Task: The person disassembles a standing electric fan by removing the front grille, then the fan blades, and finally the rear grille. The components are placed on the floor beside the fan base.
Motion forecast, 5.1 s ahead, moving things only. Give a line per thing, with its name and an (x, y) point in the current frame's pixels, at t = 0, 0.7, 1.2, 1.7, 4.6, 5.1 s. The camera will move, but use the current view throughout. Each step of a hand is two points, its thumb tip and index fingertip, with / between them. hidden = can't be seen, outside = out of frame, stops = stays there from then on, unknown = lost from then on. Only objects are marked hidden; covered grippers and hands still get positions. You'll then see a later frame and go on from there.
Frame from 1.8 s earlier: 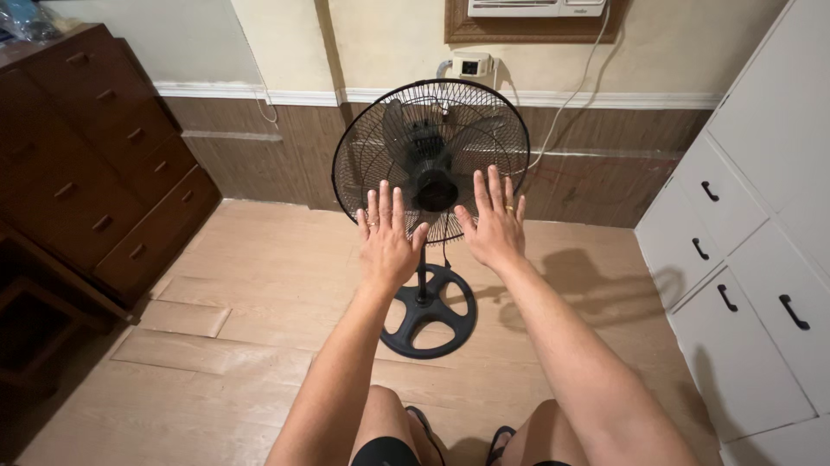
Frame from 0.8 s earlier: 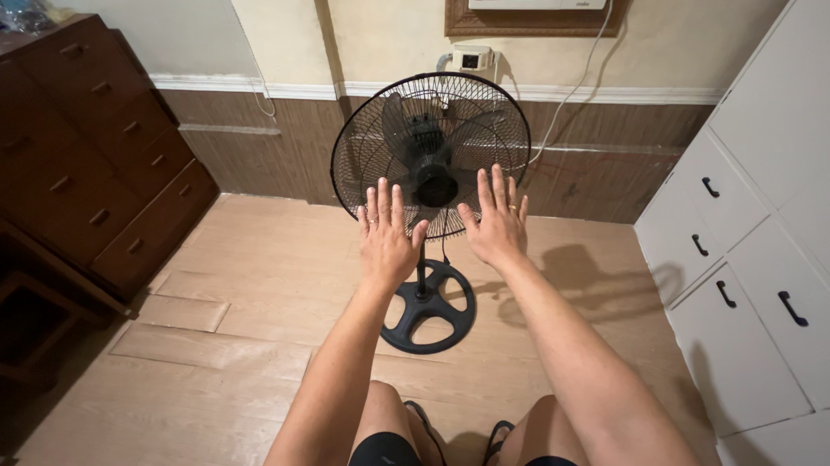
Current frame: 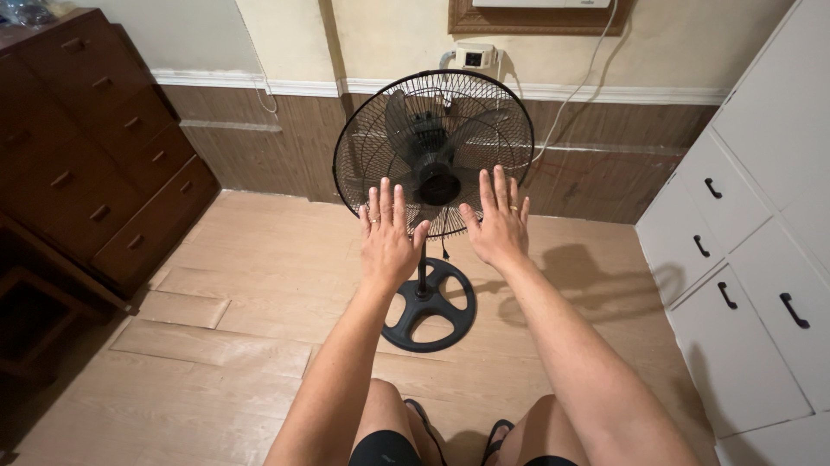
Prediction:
left hand: (427, 222)/(396, 186) (427, 223)/(394, 188) (415, 224)/(392, 201) (342, 250)/(354, 252) (442, 149)/(428, 92) (346, 245)/(378, 244)
right hand: (464, 206)/(484, 171) (460, 208)/(481, 172) (495, 208)/(514, 189) (534, 228)/(508, 233) (503, 211)/(492, 213) (504, 169)/(535, 139)

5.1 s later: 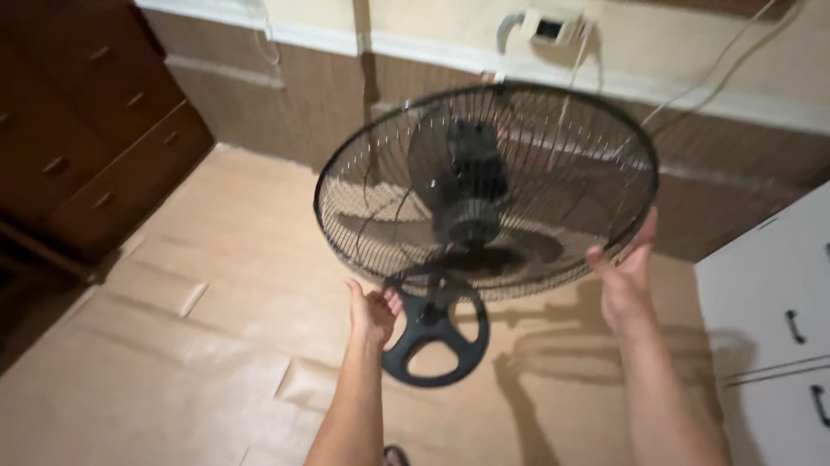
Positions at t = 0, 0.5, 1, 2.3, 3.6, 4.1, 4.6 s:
black wire front grille: (477, 252) (476, 253) (477, 249) (482, 255) (490, 255) (486, 257) (461, 203)
black standing fan with rear grille: (477, 181) (481, 185) (479, 180) (479, 189) (486, 194) (482, 197) (451, 158)
left hand: (345, 280)/(387, 283) (374, 268)/(399, 273) (376, 271)/(389, 275) (391, 290)/(402, 283) (401, 292)/(416, 289) (382, 292)/(400, 287) (293, 251)/(310, 253)
right hand: (590, 246)/(647, 202) (573, 242)/(671, 174) (575, 235)/(661, 169) (570, 243)/(648, 170) (597, 251)/(673, 183) (612, 254)/(662, 186) (603, 250)/(667, 172)

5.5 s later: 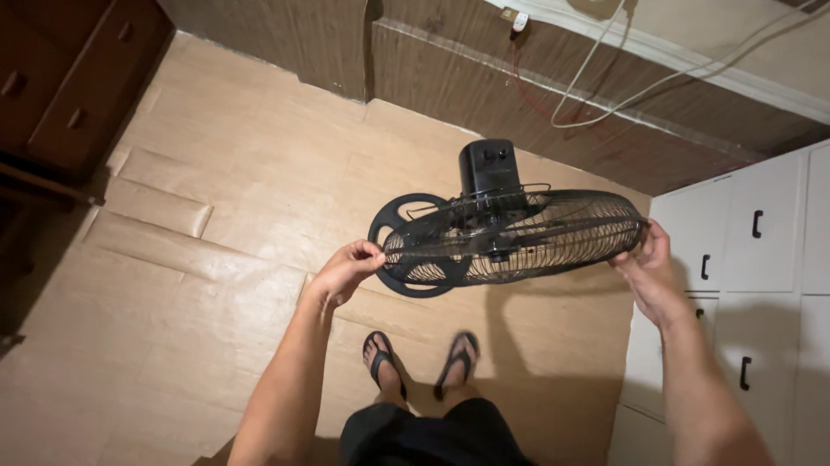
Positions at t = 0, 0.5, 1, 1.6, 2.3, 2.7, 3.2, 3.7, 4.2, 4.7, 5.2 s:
black wire front grille: (512, 259) (508, 260) (509, 263) (505, 264) (513, 271) (534, 266) (514, 264) (511, 259) (500, 259) (476, 258) (491, 259)
black standing fan with rear grille: (495, 214) (491, 209) (492, 210) (493, 210) (493, 217) (514, 216) (487, 211) (485, 209) (475, 210) (465, 213) (476, 208)
left hand: (384, 254)/(379, 252) (383, 255)/(367, 253) (385, 245)/(373, 246) (385, 240)/(365, 252) (507, 297)/(494, 219) (522, 281)/(525, 212) (530, 278)/(560, 204) (521, 276)/(547, 203) (515, 275)/(538, 201) (517, 270)/(539, 198) (498, 261)/(492, 196)
right hand: (614, 248)/(640, 217) (609, 248)/(635, 218) (605, 250)/(635, 218) (609, 247)/(637, 225) (603, 260)/(636, 227) (677, 210)/(645, 207) (635, 226)/(619, 230) (611, 230)/(604, 241) (621, 225)/(603, 234) (560, 258)/(549, 255) (538, 261)/(537, 245)

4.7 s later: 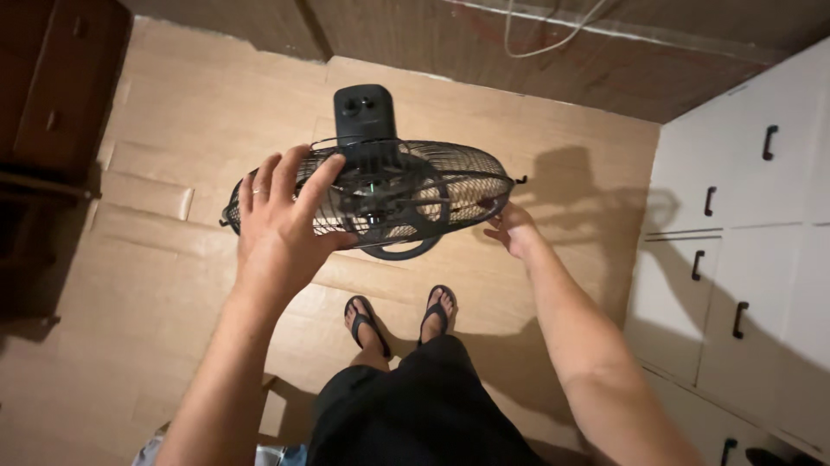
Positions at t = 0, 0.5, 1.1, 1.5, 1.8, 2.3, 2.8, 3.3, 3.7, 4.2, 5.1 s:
black wire front grille: (373, 223) (368, 223) (371, 221) (333, 252) (335, 258) (382, 316) (446, 306) (507, 299) (524, 282) (431, 359) (431, 359)
black standing fan with rear grille: (370, 171) (370, 165) (363, 158) (369, 165) (366, 163) (405, 190) stops
translucent gray fan blades: (371, 202) (371, 202) (371, 202) (371, 202) (371, 202) (371, 202) (371, 202) (371, 202) (371, 202) (371, 202) (405, 237)
left hand: (351, 244)/(337, 159) (322, 239)/(271, 169) (224, 236)/(218, 222) (226, 239)/(225, 229) (223, 247)/(223, 237) (285, 311)/(273, 288) (358, 309)/(346, 287) (435, 294)/(418, 277) (416, 289)/(404, 274) (411, 263)/(407, 256) (365, 234)/(373, 227)
right hand: (495, 199)/(485, 198) (455, 210)/(455, 192) (493, 205)/(482, 208) (514, 171)/(487, 165) (521, 181)/(496, 172) (551, 251)/(523, 238) (594, 355)/(550, 336) (531, 350)/(529, 343) (531, 314)/(527, 310) (530, 254)/(540, 251) (389, 255)/(413, 256)

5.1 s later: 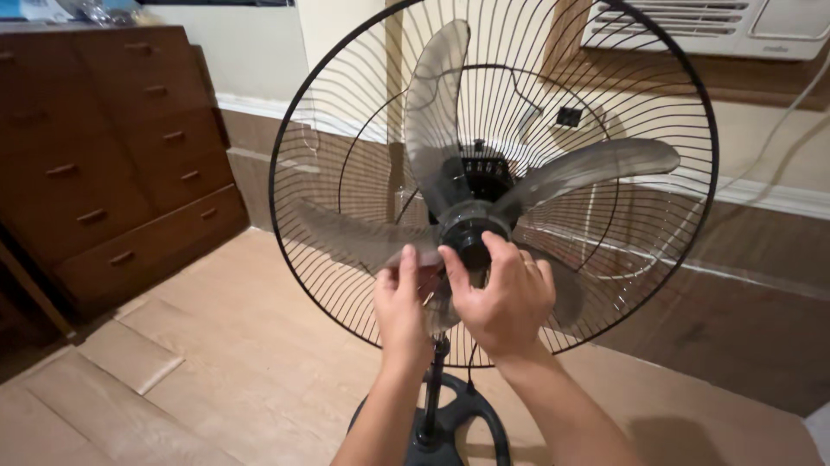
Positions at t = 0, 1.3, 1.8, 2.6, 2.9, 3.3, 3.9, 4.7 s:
left hand: (406, 253)/(418, 258) (417, 270)/(439, 280) (415, 271)/(436, 282) (416, 265)/(438, 274) (413, 265)/(435, 274) (415, 263)/(428, 276) (415, 261)/(425, 268) (419, 260)/(440, 279)
right hand: (443, 251)/(490, 234) (442, 254)/(476, 239) (439, 258)/(468, 239) (467, 293)/(519, 266) (456, 285)/(500, 256) (451, 271)/(453, 243) (446, 267)/(467, 243) (452, 261)/(463, 248)

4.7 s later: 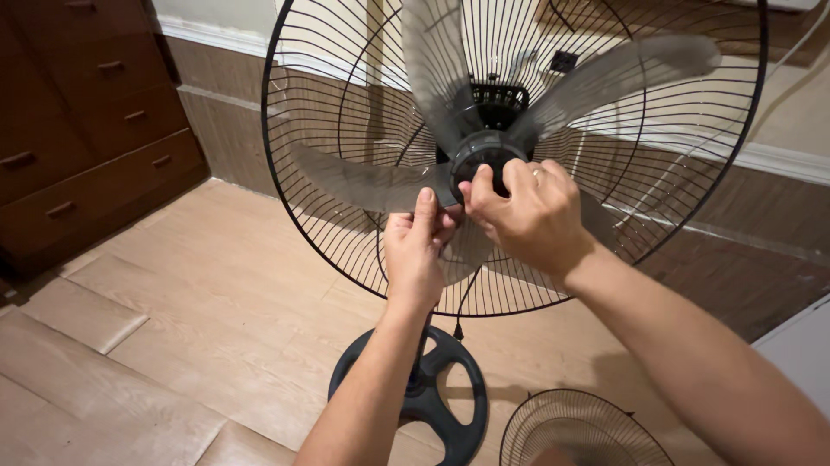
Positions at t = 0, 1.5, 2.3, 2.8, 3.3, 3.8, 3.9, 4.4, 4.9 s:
translucent gray fan blades: (488, 166) (464, 162) (468, 168) (470, 172) stops
left hand: (424, 190)/(445, 211) (442, 255)/(448, 261) (454, 241)/(453, 245) (453, 240)/(452, 245) (467, 231)/(456, 232) (503, 171)/(457, 169) (502, 173)/(464, 173) (505, 183)/(473, 177) (506, 190)/(479, 179)
right hand: (464, 189)/(478, 174) (558, 152)/(539, 133) (561, 149)/(541, 133) (562, 149)/(538, 134) (561, 144)/(537, 131) (566, 145)/(538, 126) (567, 141)/(539, 128) (563, 151)/(545, 146) (561, 155)/(544, 151)

